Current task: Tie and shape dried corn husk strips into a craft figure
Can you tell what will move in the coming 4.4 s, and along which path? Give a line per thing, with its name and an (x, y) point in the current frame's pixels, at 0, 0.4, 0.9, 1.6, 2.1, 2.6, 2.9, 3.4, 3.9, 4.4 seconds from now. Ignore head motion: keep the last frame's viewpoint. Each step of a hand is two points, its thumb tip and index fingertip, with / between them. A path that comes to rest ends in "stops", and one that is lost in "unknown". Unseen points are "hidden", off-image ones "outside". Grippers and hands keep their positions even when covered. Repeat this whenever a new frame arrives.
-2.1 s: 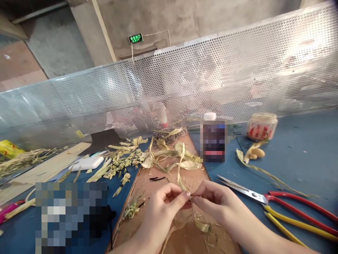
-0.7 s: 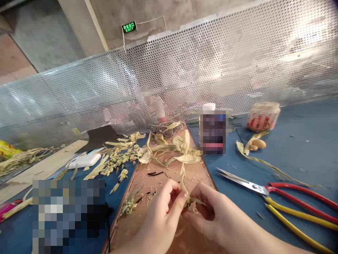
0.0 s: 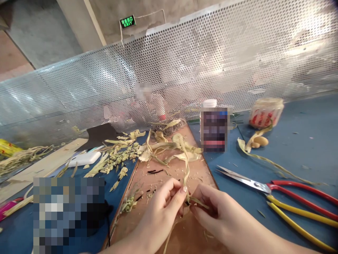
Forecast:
knotted corn husk strip figure: (189, 198) (190, 196) (189, 198) (189, 194) (190, 194) (188, 192) (185, 189) (189, 192) (187, 194) (187, 196)
left hand: (187, 188)/(187, 200) (193, 199)/(192, 202) (188, 208)/(191, 213) (195, 200)/(191, 199) (192, 203)/(190, 202) (192, 195)/(188, 197) (185, 187)/(181, 195) (188, 189)/(180, 200) (188, 188)/(187, 198) (184, 188)/(183, 185)
right hand: (193, 210)/(199, 214) (193, 188)/(197, 203) (188, 201)/(190, 203) (189, 190)/(195, 199) (195, 185)/(202, 196) (196, 182)/(195, 187) (193, 205)/(192, 204) (192, 203)/(196, 205) (193, 199)/(193, 206) (194, 199)/(193, 206)

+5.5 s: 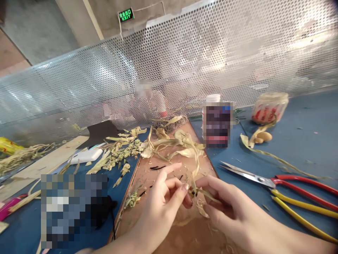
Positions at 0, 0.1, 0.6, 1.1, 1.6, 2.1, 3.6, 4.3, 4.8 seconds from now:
knotted corn husk strip figure: (194, 190) (195, 191) (196, 192) (197, 192) (199, 192) (199, 193) (193, 196) (193, 199) (194, 202)
left hand: (187, 185)/(182, 167) (187, 185)/(183, 168) (198, 196)/(194, 179) (190, 187)/(192, 177) (190, 189)/(189, 173) (186, 188)/(187, 173) (183, 183)/(182, 196) (183, 185)/(183, 191) (181, 187)/(181, 195)
right hand: (199, 209)/(189, 198) (199, 208)/(189, 199) (198, 200)/(196, 202) (199, 201)/(197, 206) (199, 198)/(195, 203) (201, 201)/(199, 206) (201, 205)/(195, 201) (199, 212)/(193, 203) (194, 212)/(212, 224)

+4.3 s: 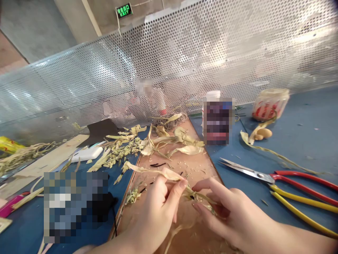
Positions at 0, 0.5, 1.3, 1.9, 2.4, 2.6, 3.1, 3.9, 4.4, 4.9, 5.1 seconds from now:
knotted corn husk strip figure: (193, 195) (194, 197) (192, 195) (193, 198) (194, 197) (195, 198) (194, 191) (190, 178) (190, 181) (190, 187) (191, 189)
left hand: (183, 181)/(183, 187) (181, 183)/(181, 191) (177, 178)/(179, 186) (178, 179)/(179, 192) (176, 177)/(177, 189) (177, 178)/(177, 189) (177, 176)/(178, 187) (174, 164)/(174, 171) (172, 167)/(172, 176) (175, 174)/(176, 179) (178, 177)/(179, 177)
right hand: (198, 207)/(193, 199) (194, 207)/(211, 219) (195, 197)/(207, 216) (196, 199)/(212, 221) (197, 199)/(214, 219) (198, 199)/(214, 219) (198, 194)/(210, 213) (197, 179)/(207, 194) (203, 180)/(211, 197) (197, 186)/(204, 199) (196, 185)/(200, 199)

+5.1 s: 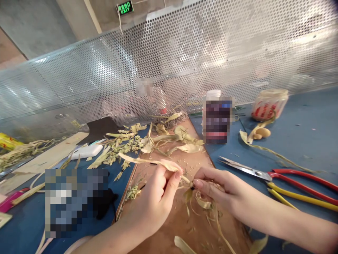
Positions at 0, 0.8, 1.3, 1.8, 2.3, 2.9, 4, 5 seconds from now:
left hand: (179, 174)/(179, 173) (185, 175)/(184, 204) (182, 179)/(182, 195) (180, 180)/(180, 201) (185, 183)/(182, 201) (188, 187)/(186, 204) (185, 178)/(188, 187) (188, 197)/(195, 188)
right hand: (195, 181)/(199, 194) (204, 190)/(202, 202) (206, 191)/(213, 206) (207, 191)/(212, 205) (201, 197)/(198, 195) (202, 195)/(196, 196) (199, 190)/(191, 190) (206, 198)/(195, 201)

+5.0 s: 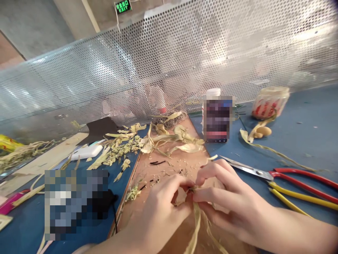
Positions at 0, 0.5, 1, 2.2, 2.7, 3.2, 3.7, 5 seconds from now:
knotted corn husk strip figure: (193, 190) (194, 191) (193, 182) (195, 186) (196, 187) (196, 186) (199, 188) (189, 187)
left hand: (188, 198)/(195, 189) (187, 194)/(192, 190) (191, 188)/(193, 184) (192, 193)/(197, 189) (195, 194)/(198, 192) (197, 192)/(201, 188) (204, 197)/(204, 195) (186, 178)/(188, 189)
right hand: (206, 200)/(195, 202) (217, 204)/(202, 207) (204, 177)/(206, 186) (197, 182)/(196, 188) (198, 180)/(198, 189) (199, 177)/(206, 190) (197, 180)/(205, 193) (196, 193)/(204, 207)

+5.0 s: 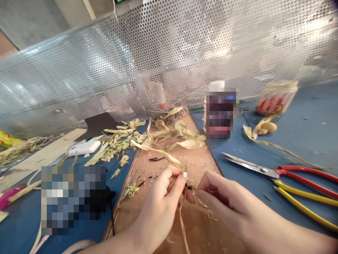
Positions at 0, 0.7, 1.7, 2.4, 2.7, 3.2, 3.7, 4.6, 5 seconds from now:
knotted corn husk strip figure: (189, 185) (188, 184) (193, 181) (192, 178) (193, 179) (193, 180) (194, 181) (194, 177) (200, 177)
left hand: (186, 175)/(188, 187) (183, 173)/(185, 186) (190, 177)/(189, 188) (188, 180)/(186, 189) (188, 180)/(189, 192) (185, 178)/(188, 179) (191, 185)/(192, 185) (176, 171)/(189, 175) (175, 165)/(190, 175)
right hand: (196, 191)/(206, 206) (201, 191)/(211, 206) (199, 181)/(206, 191) (203, 180)/(210, 197) (199, 181)/(207, 202) (203, 184)/(209, 202) (202, 184)/(207, 204) (203, 167)/(210, 192) (217, 164)/(214, 154)

